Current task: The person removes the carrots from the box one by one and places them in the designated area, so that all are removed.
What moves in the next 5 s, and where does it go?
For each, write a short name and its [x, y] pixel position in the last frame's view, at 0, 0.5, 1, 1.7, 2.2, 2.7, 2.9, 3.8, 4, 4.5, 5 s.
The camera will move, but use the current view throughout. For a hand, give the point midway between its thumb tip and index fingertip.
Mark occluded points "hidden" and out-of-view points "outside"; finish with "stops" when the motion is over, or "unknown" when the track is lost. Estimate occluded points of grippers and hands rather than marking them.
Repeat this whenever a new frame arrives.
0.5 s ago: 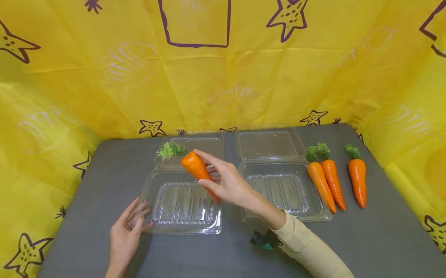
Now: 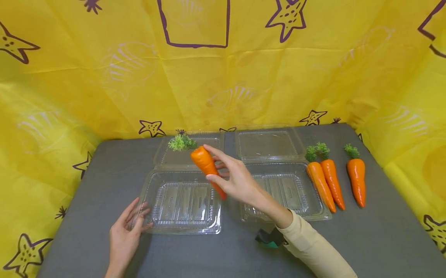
orange carrot with green leaves: [208, 167] [218, 164] [228, 159] [241, 152] [253, 147] [263, 147] [271, 145] [294, 140] [299, 141] [310, 142] [314, 146]
right hand: [202, 163] [212, 159] [224, 154] [239, 145] [252, 138] [262, 139] [270, 136] [296, 132] [302, 132] [314, 134] [318, 137]

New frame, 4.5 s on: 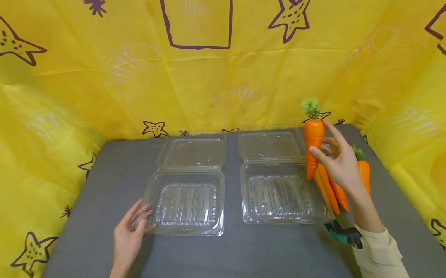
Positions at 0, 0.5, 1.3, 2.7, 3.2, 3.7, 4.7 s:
orange carrot with green leaves: [313, 144] [318, 148] [329, 155] [349, 166] [348, 173] [348, 173] [344, 176]
right hand: [317, 135] [321, 139] [333, 145] [352, 156] [348, 162] [349, 163] [348, 170]

